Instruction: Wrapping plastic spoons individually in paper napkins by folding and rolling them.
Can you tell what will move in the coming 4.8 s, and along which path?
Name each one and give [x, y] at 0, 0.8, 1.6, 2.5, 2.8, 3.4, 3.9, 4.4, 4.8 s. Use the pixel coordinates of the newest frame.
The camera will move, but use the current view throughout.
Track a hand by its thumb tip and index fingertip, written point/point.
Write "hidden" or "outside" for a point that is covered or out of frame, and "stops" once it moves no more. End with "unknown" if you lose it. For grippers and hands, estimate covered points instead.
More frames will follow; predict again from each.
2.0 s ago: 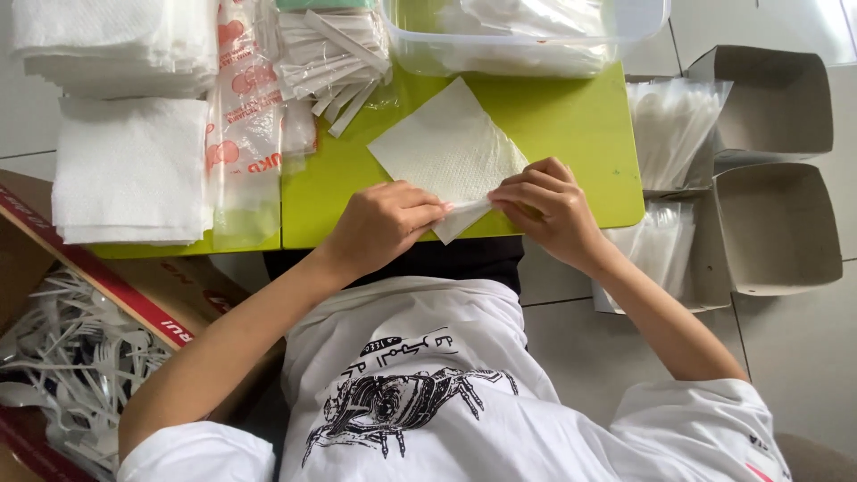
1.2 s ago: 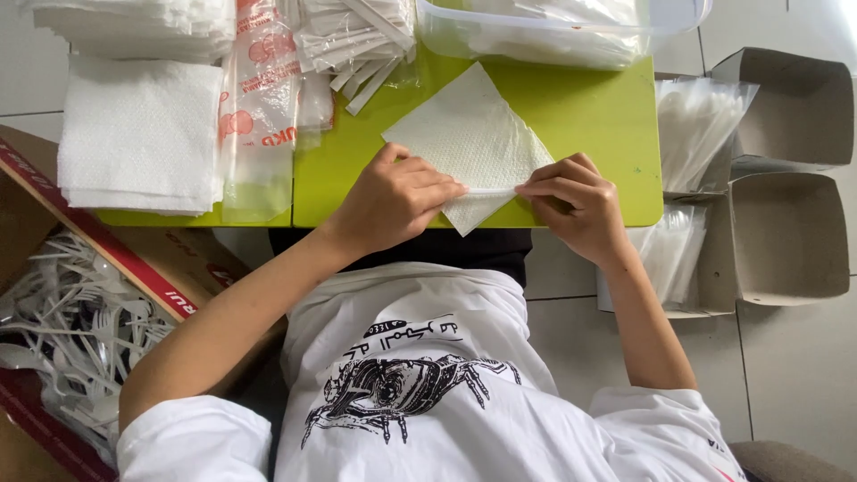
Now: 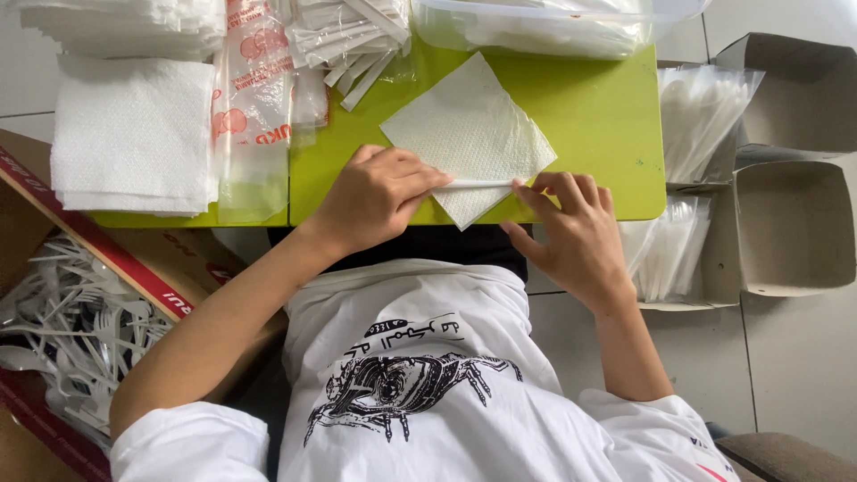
white paper napkin: [469, 139] [462, 137] [454, 139] [458, 137] [455, 137] [447, 137] [441, 146] [432, 156] [429, 153]
white plastic spoon and fork pair: [462, 183] hidden hidden [446, 185] [442, 184] [441, 177] [436, 178] stops
left hand: [423, 187]/[444, 182] [424, 181]/[457, 156] [417, 189]/[447, 183] [401, 216]/[406, 164] [404, 211]/[411, 171] [419, 175]/[421, 171] [405, 204]/[403, 167] [389, 178]/[392, 175] [402, 199]/[400, 164]
right hand: [505, 223]/[515, 188] [472, 182]/[470, 179] [485, 140]/[481, 131] [481, 193]/[481, 184] [481, 191]/[475, 184] [493, 181]/[470, 171] [486, 182]/[479, 173] stops

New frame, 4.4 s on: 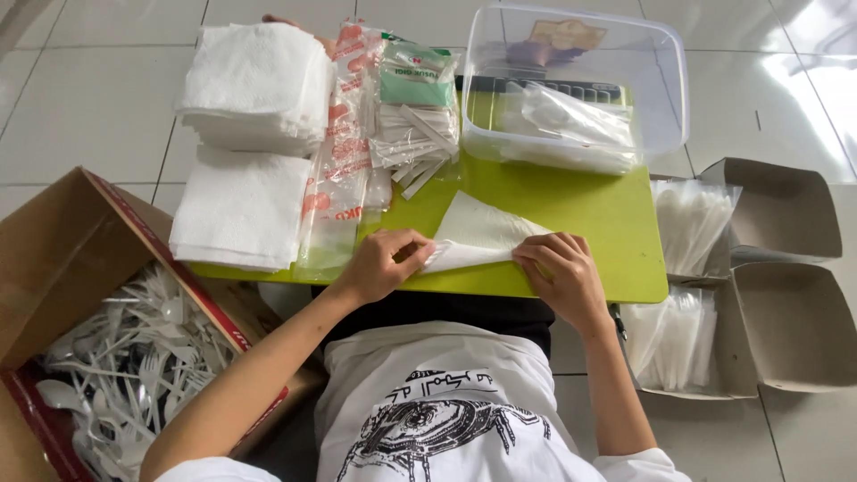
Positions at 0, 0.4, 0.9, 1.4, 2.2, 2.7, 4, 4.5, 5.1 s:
white plastic spoon and fork pair: [469, 253] [472, 250] [472, 249] [466, 242] [474, 234] [472, 242] [474, 252] [472, 231] [466, 240]
left hand: [433, 249]/[435, 247] [442, 268]/[443, 239] [437, 259]/[429, 241] [436, 250]/[423, 192] [428, 240]/[422, 223] [427, 255]/[431, 232] [421, 239]/[417, 238] [421, 231]/[422, 209] [414, 220]/[414, 219]
right hand: [519, 258]/[514, 253] [519, 260]/[514, 251] [528, 256]/[515, 245] [526, 253]/[521, 247] [529, 249]/[524, 242] [529, 246]/[529, 243] [535, 268]/[535, 258] [528, 263]/[529, 255] [525, 271]/[525, 258]

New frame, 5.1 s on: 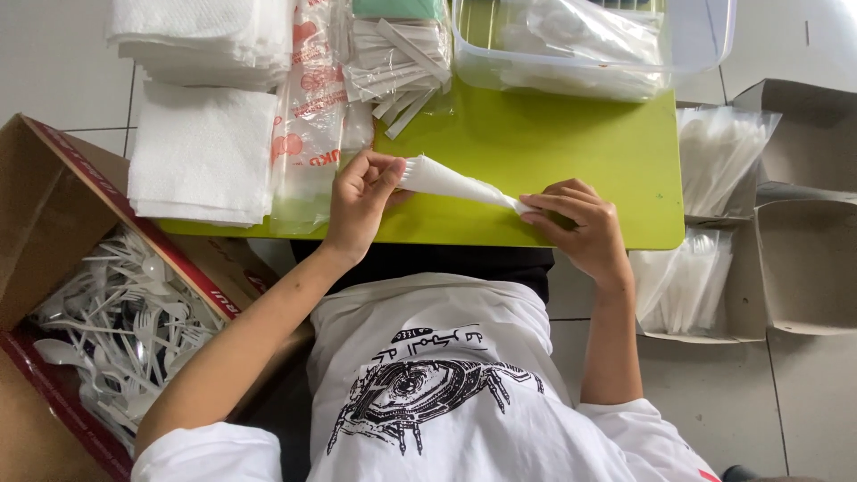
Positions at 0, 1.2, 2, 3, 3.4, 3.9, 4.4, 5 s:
white paper napkin: [462, 186] [447, 162] [381, 149] [425, 127] [424, 141] [418, 137] [428, 129] [418, 125]
white plastic spoon and fork pair: [458, 185] [443, 159] [380, 144] [424, 123] [423, 136] [414, 132] [419, 123] [413, 120]
left hand: [399, 165]/[400, 165] [414, 119]/[452, 86] [319, 64]/[364, 70] [388, 110]/[387, 17] [411, 149]/[415, 64] [422, 128]/[394, 60] [403, 103]/[369, 38] [378, 86]/[367, 72]
right hand: [523, 216]/[523, 202] [497, 222]/[505, 211] [432, 209]/[433, 193] [442, 218]/[438, 206] [463, 233]/[453, 223] [444, 201]/[451, 181] [468, 174]/[479, 169] [478, 167]/[484, 164]

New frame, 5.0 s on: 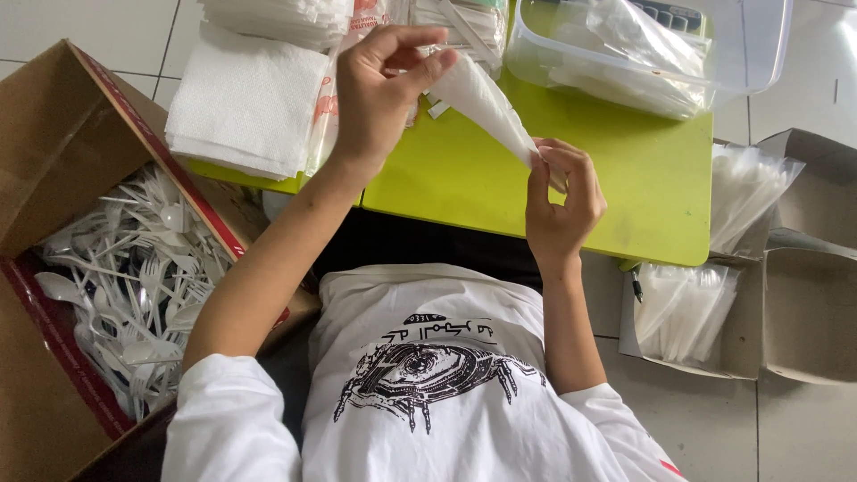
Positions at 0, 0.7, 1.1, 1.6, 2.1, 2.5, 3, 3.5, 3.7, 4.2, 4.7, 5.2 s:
white paper napkin: [485, 107] [453, 152] [477, 160] [504, 205] [536, 179] [577, 147] [568, 149] [568, 149] [568, 149] [553, 161] stops
white plastic spoon and fork pair: [479, 102] [450, 102] [469, 112] [489, 122] [481, 110] [482, 124] [545, 175] [535, 173] [548, 180] [549, 161] [518, 197] [516, 195]
left hand: [454, 62]/[445, 47] [449, 68]/[433, 72] [446, 63]/[431, 67] [454, 66]/[442, 66] [434, 49]/[422, 46] [448, 62]/[433, 55] [506, 116]/[491, 114] [488, 130]/[508, 123] [479, 130]/[510, 140] [477, 175]/[473, 174] [487, 199]/[488, 182] [487, 203]/[490, 186]
right hand: [532, 159]/[541, 155] [502, 174]/[525, 137] [494, 186]/[518, 139] [568, 220]/[563, 189] [581, 214]/[593, 181] [567, 217]/[573, 202] [579, 233]/[595, 192] [599, 213]/[600, 202] [620, 204]/[621, 194] [612, 189]/[619, 185] [582, 209]/[574, 202] [582, 205]/[575, 200]

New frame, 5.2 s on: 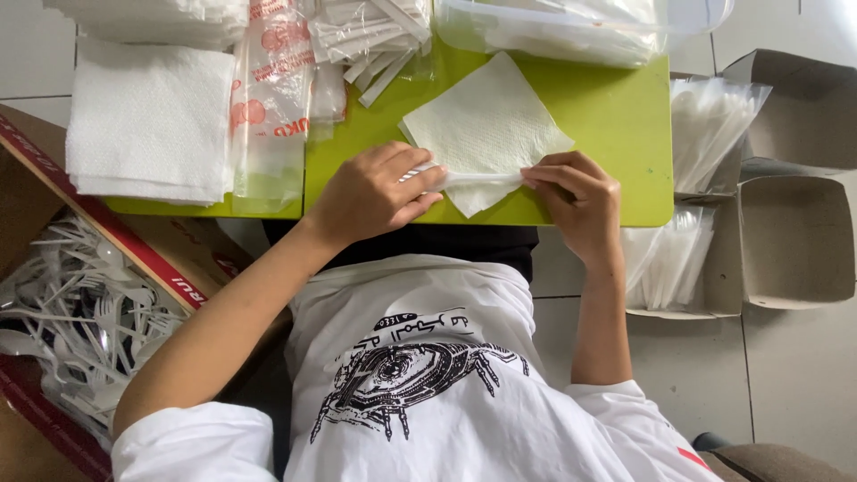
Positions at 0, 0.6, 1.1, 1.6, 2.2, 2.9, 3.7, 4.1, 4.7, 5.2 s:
white paper napkin: [486, 133] [486, 133] [486, 133] [487, 131] [472, 128] [484, 123] [473, 127] [460, 133] [460, 136] [460, 128]
white plastic spoon and fork pair: [463, 177] [465, 175] [467, 175] [453, 173] [448, 166] [452, 166] [453, 167] [450, 165] [445, 161] [448, 149]
left hand: [435, 189]/[436, 171] [435, 188]/[436, 173] [433, 189]/[435, 172] [432, 186]/[437, 170] [430, 189]/[445, 166] [429, 187]/[448, 171] [431, 169]/[424, 171] [424, 153]/[421, 140] [408, 162]/[410, 142] [408, 159]/[409, 138]
right hand: [531, 179]/[524, 176] [537, 176]/[531, 172] [536, 194]/[527, 181] [498, 181]/[500, 178] [496, 162]/[490, 155] [492, 182]/[494, 164] [495, 172]/[488, 169] [490, 169]/[488, 164] [502, 165]/[488, 156] [511, 159]/[499, 153]

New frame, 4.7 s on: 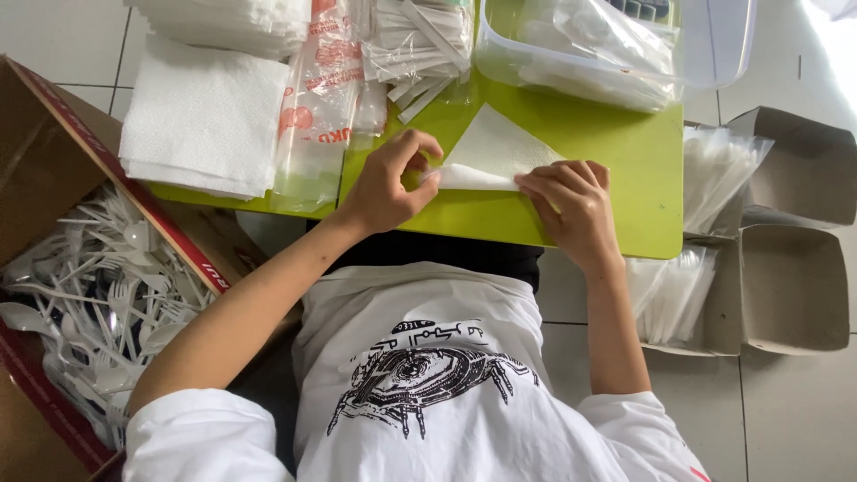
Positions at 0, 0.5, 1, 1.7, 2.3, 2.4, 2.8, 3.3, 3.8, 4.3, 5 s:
white paper napkin: [491, 157] [490, 150] [497, 162] [495, 172] [487, 181] [484, 185] [479, 186] [474, 181] [479, 165] [470, 175] [465, 173]
left hand: [436, 177]/[440, 158] [435, 175]/[438, 154] [436, 184]/[429, 174] [438, 203]/[437, 185] [431, 177]/[435, 175] [431, 178]/[436, 169] [424, 205]/[430, 181] [426, 180]/[421, 171] [421, 166]/[421, 155] [411, 159]/[410, 147] [403, 154]/[404, 161]
right hand: [525, 188]/[513, 178] [533, 183]/[523, 176] [540, 184]/[531, 175] [544, 190]/[528, 163] [541, 181]/[535, 176] [539, 182]/[534, 177] [541, 185]/[533, 174] [540, 183]/[531, 176] [544, 187]/[533, 178] [530, 196]/[524, 183] [540, 199]/[531, 188]

